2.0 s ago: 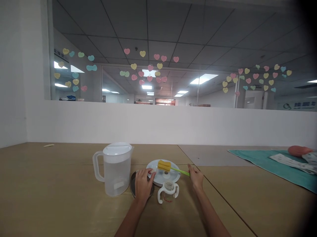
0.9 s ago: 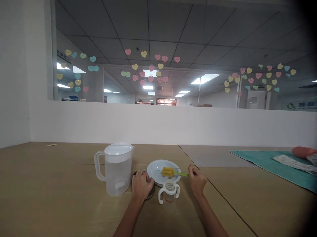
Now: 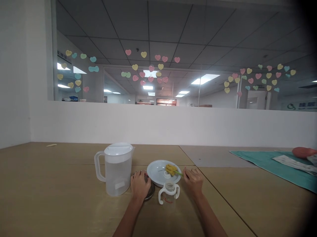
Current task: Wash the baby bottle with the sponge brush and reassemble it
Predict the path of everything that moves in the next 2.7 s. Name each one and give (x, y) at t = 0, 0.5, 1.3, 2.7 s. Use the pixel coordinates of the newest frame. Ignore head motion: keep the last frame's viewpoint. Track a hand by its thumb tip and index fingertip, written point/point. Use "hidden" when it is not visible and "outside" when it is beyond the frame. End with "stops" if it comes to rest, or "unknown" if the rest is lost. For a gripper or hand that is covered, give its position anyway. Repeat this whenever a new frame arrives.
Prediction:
yellow sponge brush with green handle: (175, 172) (170, 177) (170, 175) (173, 172)
white screw collar ring: (167, 176) (164, 177) (158, 179) (151, 172)
left hand: (147, 177)/(147, 176) (153, 176)/(154, 177) (159, 179)/(160, 175) (150, 175)/(150, 168)

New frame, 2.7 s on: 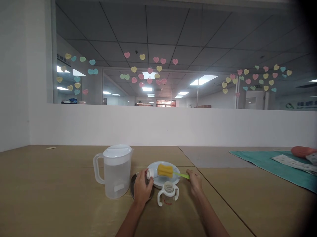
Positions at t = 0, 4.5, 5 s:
clear baby bottle with white handles: (168, 194) (169, 194) (179, 197)
white screw collar ring: (150, 174) (145, 191) (145, 191)
left hand: (150, 177)/(149, 170) (170, 196)/(170, 183) (182, 204)/(179, 185)

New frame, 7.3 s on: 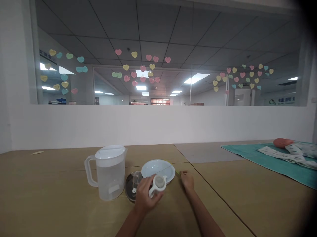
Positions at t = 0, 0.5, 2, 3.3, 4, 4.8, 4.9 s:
yellow sponge brush with green handle: (178, 173) hidden (173, 185) stops
clear baby bottle with white handles: (157, 186) (163, 189) (162, 193) stops
silicone nipple with weighted straw: (134, 188) (134, 188) (140, 163) (147, 180) (150, 178) stops
left hand: (161, 191)/(156, 176) (164, 195)/(161, 179) (138, 173)/(139, 167) (152, 178)/(151, 178) stops
right hand: (181, 171)/(180, 173) (173, 178)/(172, 180) (168, 169)/(166, 172) (168, 168)/(168, 167) (179, 160)/(177, 159) (182, 159)/(179, 157) (182, 159)/(179, 157)

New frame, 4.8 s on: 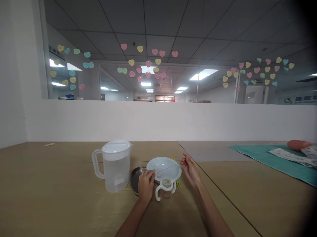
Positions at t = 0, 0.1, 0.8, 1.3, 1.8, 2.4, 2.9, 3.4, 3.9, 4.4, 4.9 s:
silicone nipple with weighted straw: (154, 173) (154, 173) (155, 173) (159, 170) (163, 170) (164, 171) stops
left hand: (154, 173)/(157, 172) (154, 173)/(157, 172) (155, 174)/(157, 171) (159, 169)/(161, 167) (160, 171)/(162, 170) (162, 172)/(165, 171) stops
right hand: (187, 156)/(184, 155) (187, 156)/(184, 154) (186, 157)/(183, 154) (179, 158)/(176, 158) (170, 165)/(167, 166) (169, 169)/(165, 171) (176, 165)/(166, 172) (170, 169)/(165, 172) (166, 172)/(163, 172) (167, 173)/(165, 173) (166, 170)/(164, 167)

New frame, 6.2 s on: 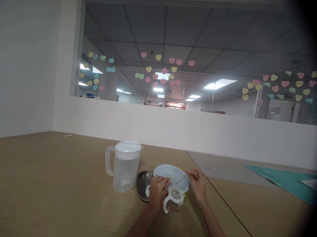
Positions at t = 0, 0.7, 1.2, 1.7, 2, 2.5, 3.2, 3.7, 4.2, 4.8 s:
white screw collar ring: (148, 191) (148, 191) (149, 187) (151, 182) (152, 179) (153, 172) (170, 177) (176, 177) (180, 176) (185, 171)
silicone nipple with weighted straw: (171, 182) (171, 184) (180, 185) (184, 169) (189, 168) (182, 175) (174, 194) stops
thin wire straw brush: (181, 178) (175, 179) (169, 180) stops
left hand: (169, 181)/(171, 181) (171, 183)/(174, 183) (151, 179)/(154, 175) (151, 179)/(153, 178) (148, 177)/(148, 173) (151, 173)/(149, 169) (165, 178)/(164, 170) (167, 177)/(169, 174) (168, 179)/(172, 180) (163, 173)/(163, 167)
right hand: (191, 174)/(193, 169) (172, 185)/(170, 183) (178, 182)/(174, 183) (184, 171)/(183, 169) (189, 169)/(189, 167) (182, 179)/(179, 173) (175, 178)/(172, 170) (176, 181)/(175, 172) (179, 179)/(178, 171) (183, 173)/(186, 168)

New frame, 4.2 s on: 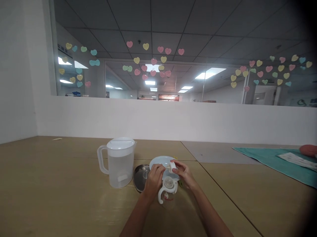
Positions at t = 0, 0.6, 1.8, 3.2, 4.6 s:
white screw collar ring: (173, 166) (178, 161) (171, 177) (171, 180) (169, 179)
silicone nipple with weighted straw: (169, 182) (169, 182) (172, 173) stops
left hand: (162, 170)/(166, 170) (157, 165)/(157, 160) (168, 184)/(165, 173) (173, 190)/(173, 173) (170, 187)/(169, 172)
right hand: (173, 169)/(171, 162) (176, 163)/(179, 158) (173, 181)/(171, 170) (179, 182)/(176, 182) (169, 196)/(164, 194)

